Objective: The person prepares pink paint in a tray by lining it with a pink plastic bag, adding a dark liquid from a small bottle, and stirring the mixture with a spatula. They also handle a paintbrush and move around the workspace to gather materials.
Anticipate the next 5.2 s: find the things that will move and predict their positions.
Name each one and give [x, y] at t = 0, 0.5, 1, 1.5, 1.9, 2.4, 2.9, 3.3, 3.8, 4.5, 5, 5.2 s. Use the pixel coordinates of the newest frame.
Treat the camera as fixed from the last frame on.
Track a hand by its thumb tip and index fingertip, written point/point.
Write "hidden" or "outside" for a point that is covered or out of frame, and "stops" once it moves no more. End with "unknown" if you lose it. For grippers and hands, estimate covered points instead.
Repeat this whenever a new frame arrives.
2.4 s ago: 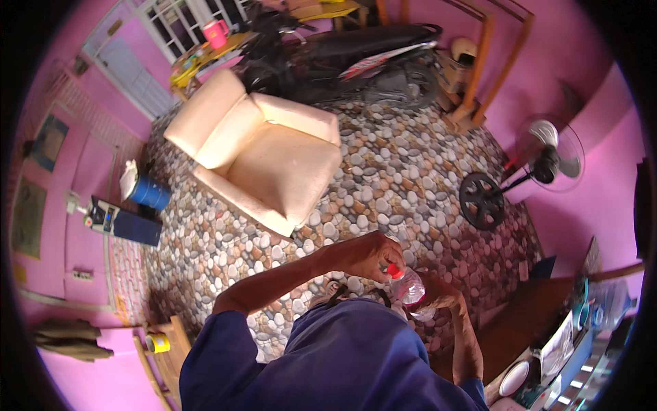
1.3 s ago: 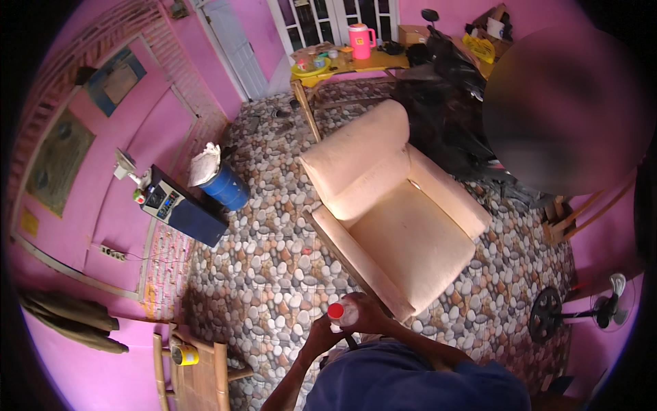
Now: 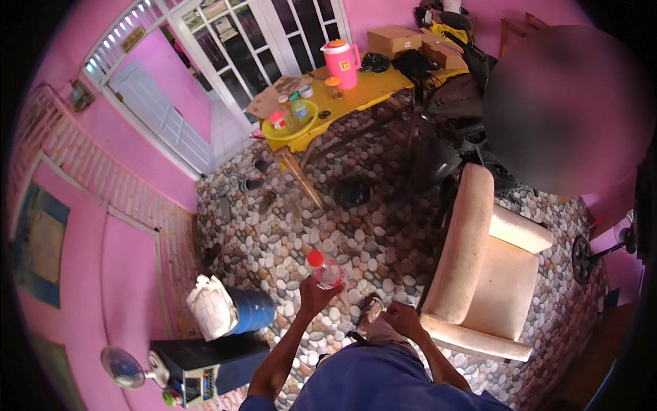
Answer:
clear plastic bottle with red cap: [325, 271] [341, 144] [354, 89] [352, 93] [356, 87] [356, 87] hidden hidden hidden hidden hidden hidden
left hand: [345, 287]/[330, 271] [350, 166]/[342, 157] [362, 100]/[357, 101] [349, 95]/[352, 93] [380, 127]/[376, 129] [394, 309]/[396, 327] outside outside outside outside [584, 378]/[580, 380] [587, 369]/[584, 370]
right hand: [383, 317]/[389, 314] [401, 278]/[407, 277] [392, 261]/[395, 264] [336, 313]/[334, 320] [365, 271]/[362, 280] [386, 294]/[425, 315] outside outside unknown

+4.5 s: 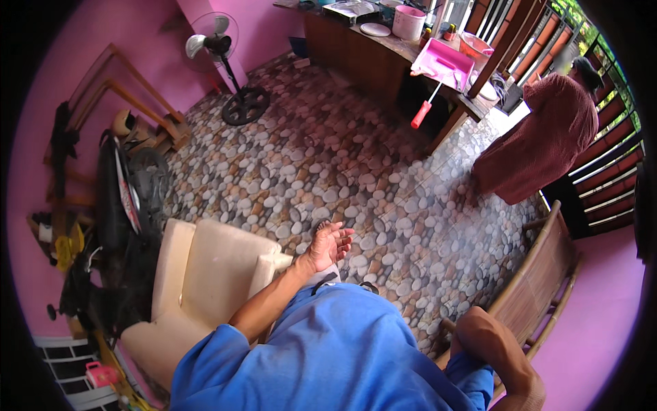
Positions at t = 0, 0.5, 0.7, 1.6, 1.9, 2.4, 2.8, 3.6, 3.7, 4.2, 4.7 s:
paint roller with red handle: [430, 100] [430, 100] [430, 100] [434, 89] [433, 62] [452, 52] [459, 53] [462, 45] stops
left hand: [338, 223]/[352, 232] [316, 135]/[319, 141] [309, 127]/[311, 131] [352, 55]/[352, 60] [361, 49]/[361, 54] [355, 51]/[354, 54] [354, 52]/[353, 56] [365, 49]/[364, 52] [366, 48]/[366, 51] [397, 69]/[398, 75] [409, 80]/[410, 87]
right hand: outside [427, 89]/[424, 100] [423, 114]/[432, 120] [408, 113]/[413, 117] [408, 79]/[411, 83] [438, 64]/[440, 70] [449, 66]/[455, 72] [453, 59]/[465, 67] [456, 58]/[466, 70] [437, 86]/[444, 93] [406, 77]/[409, 85]

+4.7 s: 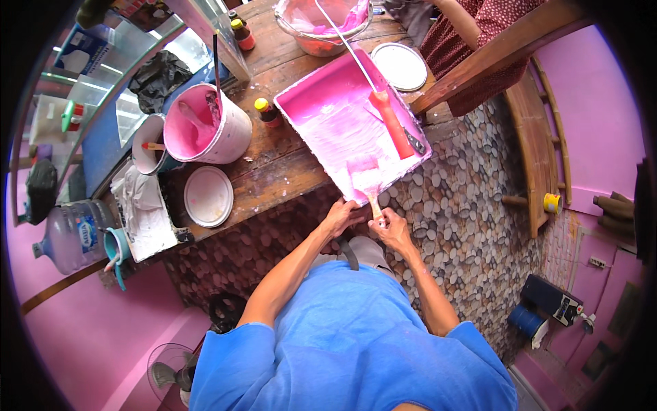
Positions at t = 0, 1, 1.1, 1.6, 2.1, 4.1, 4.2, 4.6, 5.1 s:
pink paint tray: [352, 125] [340, 148] [339, 148] [337, 149] [338, 149] [310, 166] stops
metal spatula with black handle: [410, 138] [410, 138] [410, 138] [410, 138] [410, 138] [363, 143] [363, 142] [343, 142] [316, 139]
small brown bottle with yellow cap: [267, 112] [267, 112] [267, 112] [267, 112] [264, 114] [258, 73] stops
left hand: [359, 205]/[358, 198] [317, 219]/[316, 205] [316, 219]/[314, 205] [315, 221]/[323, 218] [315, 223]/[322, 219] [270, 224]/[271, 206] stops
right hand: [370, 223]/[380, 221] [390, 185]/[399, 179] [383, 184]/[393, 177] [268, 127]/[277, 105] [263, 118]/[268, 107] [365, 165]/[375, 154] [365, 164]/[376, 153] [345, 163]/[354, 149] [325, 156]/[332, 144]

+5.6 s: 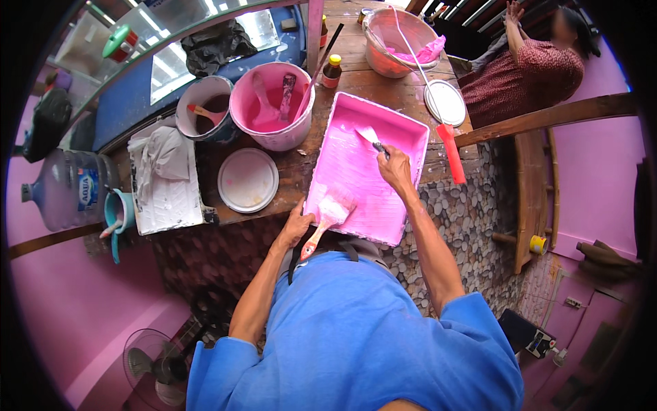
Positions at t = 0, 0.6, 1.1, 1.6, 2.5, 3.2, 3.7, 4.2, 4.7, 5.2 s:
metal spatula with black handle: [374, 141] [360, 133] [387, 135] [394, 134] [405, 142] [396, 133] [376, 138] [361, 131] [359, 119] [354, 116]
right hand: [381, 154]/[382, 148] [371, 140]/[370, 135] [400, 144]/[399, 138] [408, 139]/[411, 139] [415, 134]/[422, 137] [404, 128]/[408, 133] [392, 137]/[393, 142] [376, 131]/[377, 134] [377, 120]/[371, 120] [376, 117]/[369, 115]

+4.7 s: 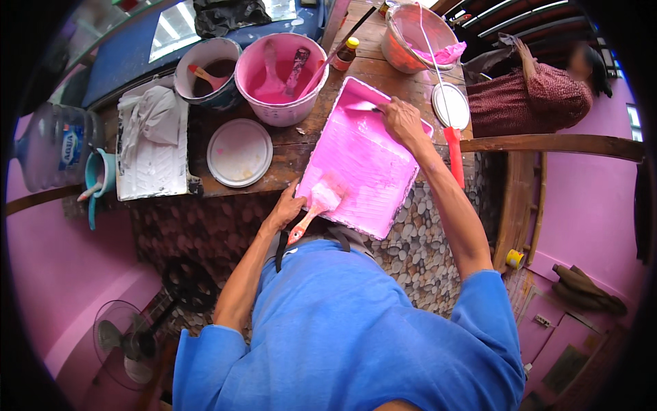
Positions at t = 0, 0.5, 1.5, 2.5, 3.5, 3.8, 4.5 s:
metal spatula with black handle: [368, 107] [363, 103] [418, 132] [383, 118] [361, 107] [368, 105] [357, 126]
right hand: [384, 111]/[378, 109] [383, 107]/[376, 104] [423, 127]/[428, 131] [393, 122]/[395, 128] [378, 111]/[377, 111] [381, 113]/[381, 116] [358, 139]/[357, 140]

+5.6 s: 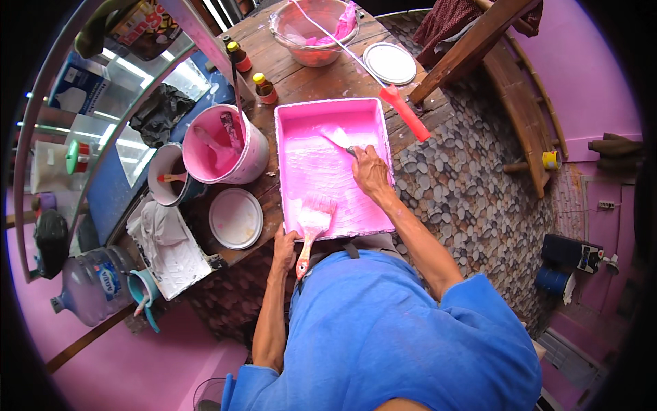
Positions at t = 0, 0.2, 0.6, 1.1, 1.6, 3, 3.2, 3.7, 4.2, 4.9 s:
metal spatula with black handle: [341, 141] [352, 138] [328, 142] [318, 138] [318, 136] [375, 141] [362, 138] [356, 140] [334, 139] [310, 136]
right hand: [360, 158]/[361, 151] [357, 154]/[359, 150] [343, 158]/[343, 149] [329, 152]/[330, 143] [330, 145]/[329, 140] [381, 155]/[382, 150] [371, 157]/[368, 154] [369, 150]/[367, 145] [348, 146]/[345, 144] [330, 137]/[326, 134]

